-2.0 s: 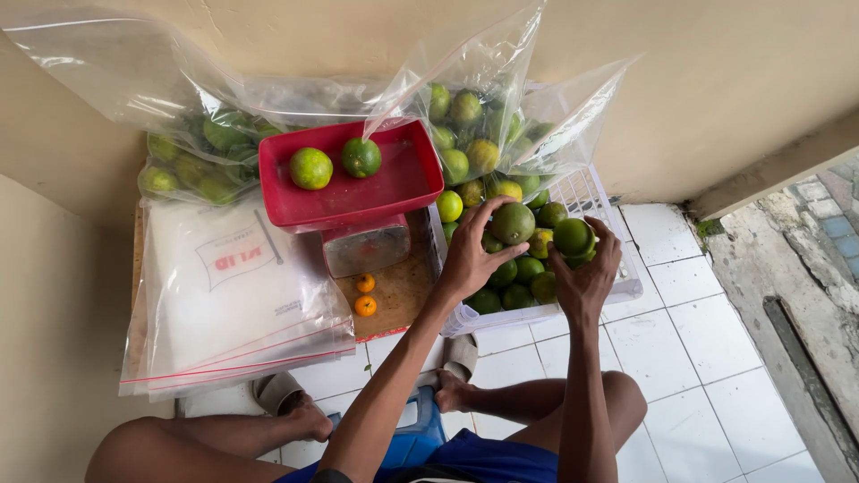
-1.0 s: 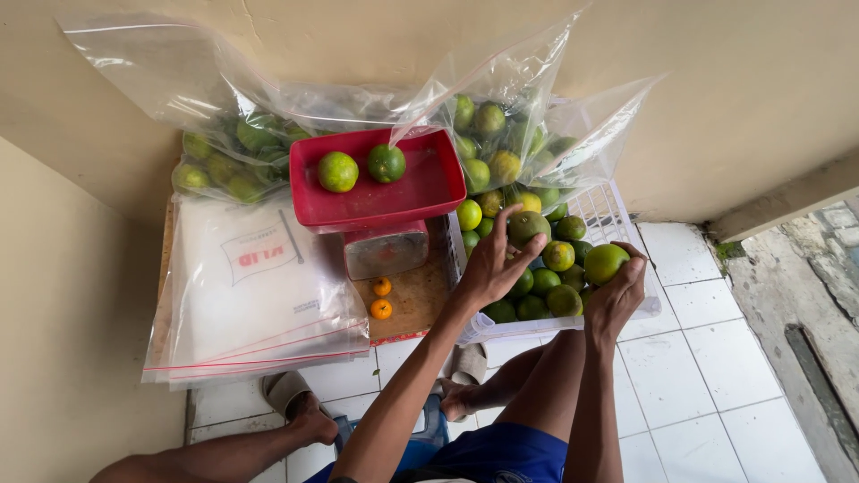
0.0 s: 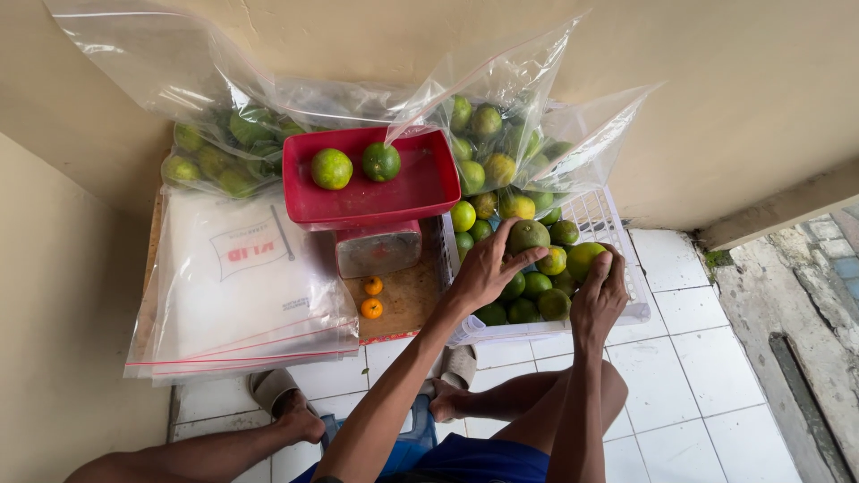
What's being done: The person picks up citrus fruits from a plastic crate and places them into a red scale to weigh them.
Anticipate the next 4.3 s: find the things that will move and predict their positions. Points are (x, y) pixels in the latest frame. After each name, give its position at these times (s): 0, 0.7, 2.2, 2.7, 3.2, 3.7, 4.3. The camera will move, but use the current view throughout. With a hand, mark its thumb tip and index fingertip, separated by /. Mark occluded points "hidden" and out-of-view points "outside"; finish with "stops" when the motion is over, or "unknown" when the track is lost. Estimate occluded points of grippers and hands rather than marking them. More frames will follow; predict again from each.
left hand: (542, 249)/(520, 220) (539, 261)/(536, 213) (538, 267)/(536, 216) (536, 266)/(523, 224) (538, 269)/(532, 224) (541, 270)/(533, 224) (509, 226)/(518, 224)
right hand: (613, 256)/(600, 246) (559, 268)/(602, 255) (566, 264)/(600, 242) (578, 265)/(601, 240) (581, 265)/(605, 243) (581, 270)/(606, 244) (586, 254)/(593, 260)

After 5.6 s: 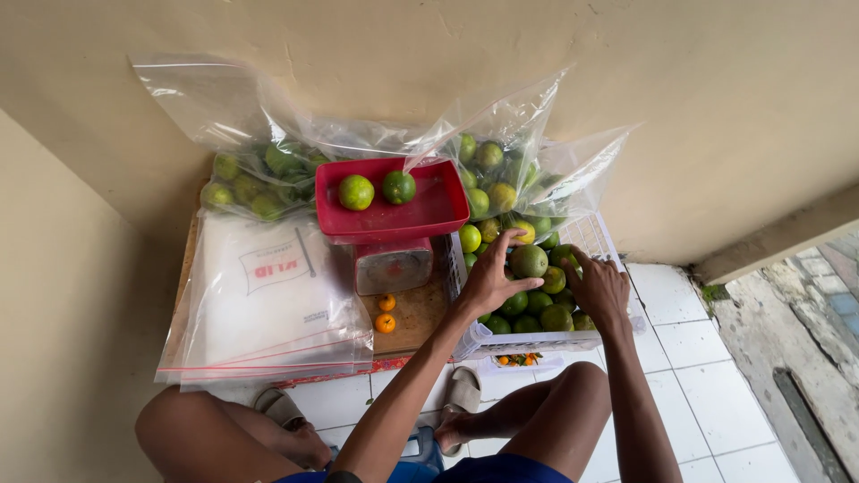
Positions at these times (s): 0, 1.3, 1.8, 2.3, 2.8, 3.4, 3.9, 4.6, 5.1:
pale dull-green citrus fruit: (529, 262) (432, 184) (421, 180) stops
large dark green citrus fruit: hidden (523, 260) (523, 260) (523, 260) (523, 260) (521, 261) (540, 259) (573, 270) (573, 262)
left hand: (542, 281)/(525, 231) (306, 189)/(299, 156) (308, 193)/(305, 159) (386, 195)/(388, 167) (512, 272)/(525, 252) (488, 292)/(489, 287) (489, 274)/(487, 277) (497, 285)/(500, 255) (543, 262)/(529, 226)
right hand: (563, 261)/(572, 251) (429, 210)/(438, 170) (432, 196)/(429, 166) (470, 182)/(478, 170) (562, 263)/(564, 253) (517, 280)/(531, 249) (533, 282)/(546, 245) (559, 287)/(588, 256) (556, 274)/(583, 241)

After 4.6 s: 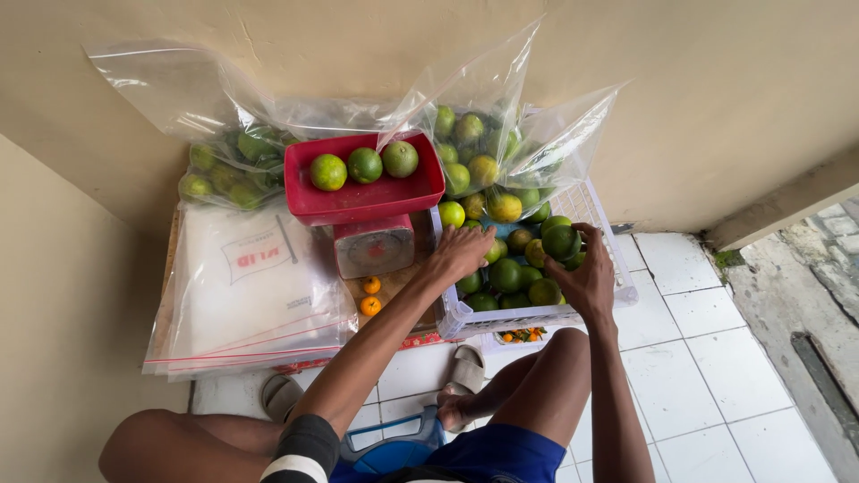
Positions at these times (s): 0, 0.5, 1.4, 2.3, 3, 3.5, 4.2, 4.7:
yellow-green citrus fruit with a pale patch: hidden (515, 219) (504, 220) (494, 213) (504, 214) (496, 217) (502, 224) (501, 222)
left hand: (488, 262)/(490, 231) (525, 236)/(510, 199) (516, 235)/(505, 192) (505, 227)/(497, 182) (517, 227)/(505, 205) (502, 233)/(501, 200) (513, 241)/(503, 203) (515, 229)/(503, 207)
right hand: (546, 261)/(575, 227) (541, 248)/(568, 212) (541, 233)/(566, 226) (531, 246)/(567, 213) (525, 240)/(563, 227) (549, 231)/(564, 231) (534, 251)/(562, 218) (535, 241)/(560, 226)

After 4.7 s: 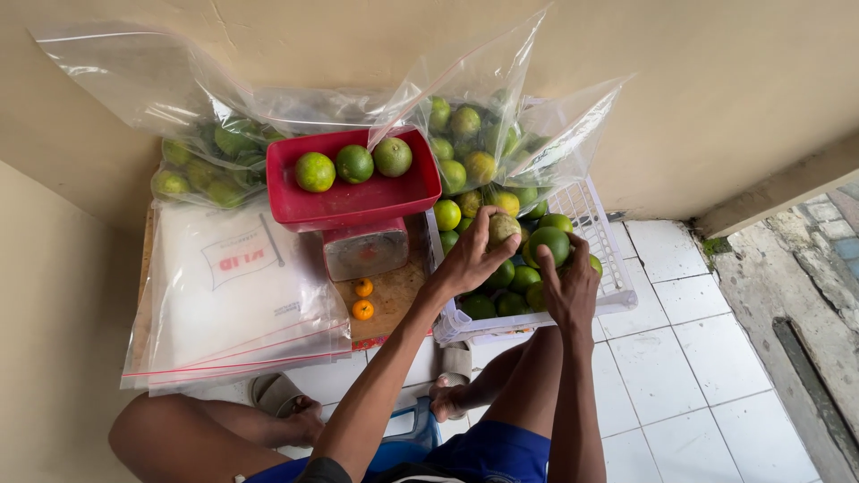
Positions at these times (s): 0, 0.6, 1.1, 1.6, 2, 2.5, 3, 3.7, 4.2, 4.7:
large dark green citrus fruit: (548, 247) (554, 237) (561, 240) (601, 259) (591, 246) (579, 246) (579, 240) (571, 248) (561, 250) (559, 242)
yellow-green citrus fruit with a pale patch: (503, 229) (511, 228) (503, 215) (498, 217) (496, 217) (516, 248) (503, 226) (510, 227) (515, 237) (510, 227)
left hand: (518, 238)/(505, 212) (519, 243)/(513, 203) (512, 226)/(497, 211) (515, 234)/(492, 194) (498, 216)/(497, 209) (525, 263)/(521, 222) (520, 242)/(504, 208) (520, 239)/(503, 197) (522, 258)/(514, 205) (524, 242)/(514, 200)
right hand: (539, 249)/(564, 232) (534, 250)/(576, 227) (544, 248)/(579, 229) (644, 261)/(606, 252) (609, 241)/(605, 236) (561, 251)/(601, 234) (567, 240)/(598, 230) (545, 252)/(595, 241) (569, 242)/(563, 247) (541, 247)/(575, 227)

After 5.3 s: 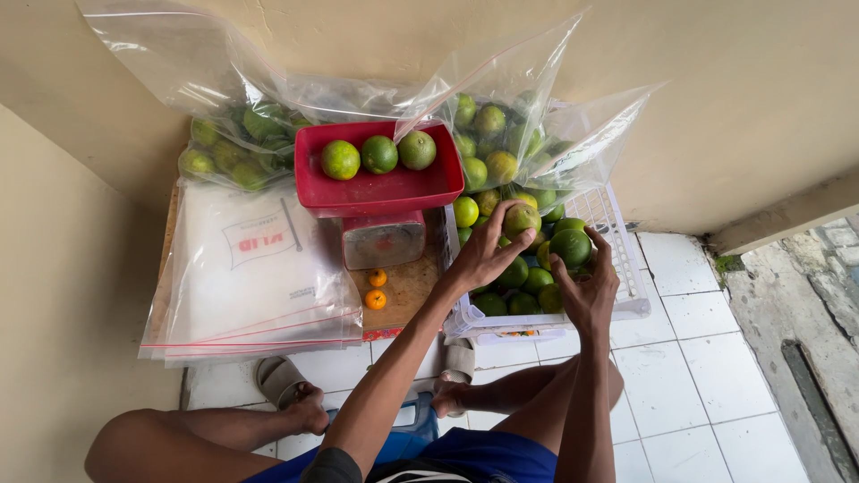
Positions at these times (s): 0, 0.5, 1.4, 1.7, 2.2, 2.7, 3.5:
large dark green citrus fruit: (570, 247) (572, 258) (596, 242) (593, 256) (586, 255) (579, 252) (566, 254)
yellow-green citrus fruit with a pale patch: (521, 221) (530, 237) (532, 245) (526, 257) (530, 239) stops
left hand: (535, 234)/(524, 202) (540, 259)/(539, 214) (539, 264)/(542, 223) (531, 279)/(530, 236) (548, 284)/(501, 283) (535, 311)/(505, 277) (466, 210)/(466, 183)
right hand: (553, 257)/(585, 228) (581, 250)/(581, 248) (576, 242)/(616, 228) (598, 243)/(594, 253) (589, 240)/(587, 251) (564, 243)/(593, 241) (575, 243)/(584, 237)

